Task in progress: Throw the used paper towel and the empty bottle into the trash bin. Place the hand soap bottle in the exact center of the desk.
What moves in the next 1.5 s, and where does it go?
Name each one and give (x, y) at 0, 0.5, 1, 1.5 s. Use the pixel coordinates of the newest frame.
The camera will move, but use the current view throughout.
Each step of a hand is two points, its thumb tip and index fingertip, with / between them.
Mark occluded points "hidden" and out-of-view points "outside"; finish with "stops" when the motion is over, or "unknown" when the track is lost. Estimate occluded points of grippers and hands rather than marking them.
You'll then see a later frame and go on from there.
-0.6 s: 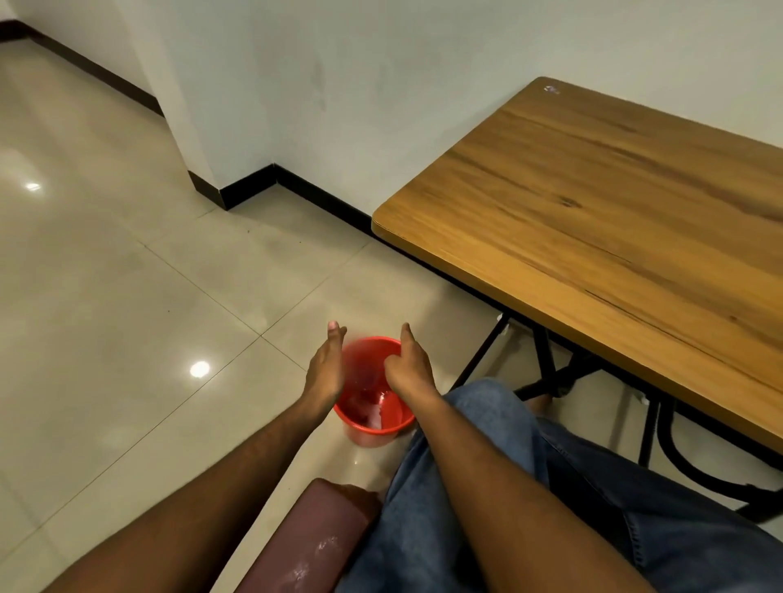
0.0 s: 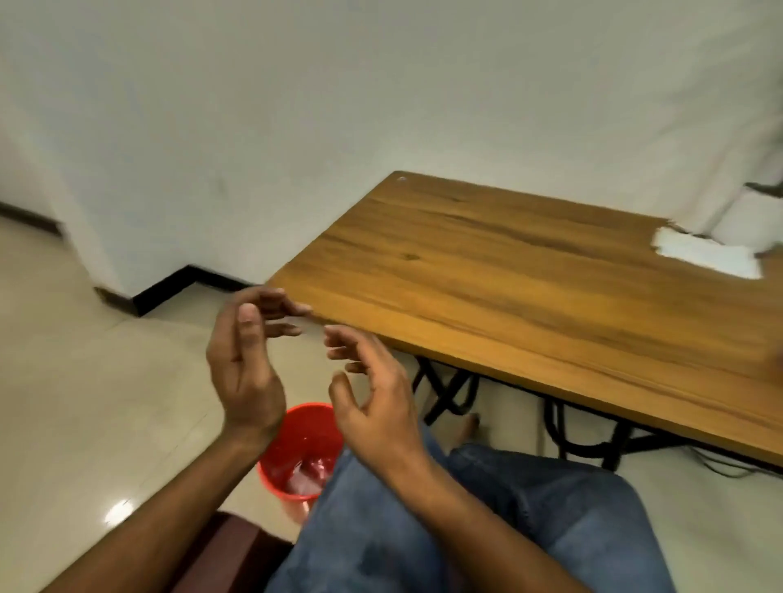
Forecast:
clear pump bottle of pink hand soap: hidden outside outside (587, 221)
left hand: (243, 297)/(281, 288) (693, 249)/(719, 256) outside (575, 180)/(580, 208)
right hand: (341, 372)/(331, 324) outside outside (591, 226)/(601, 208)

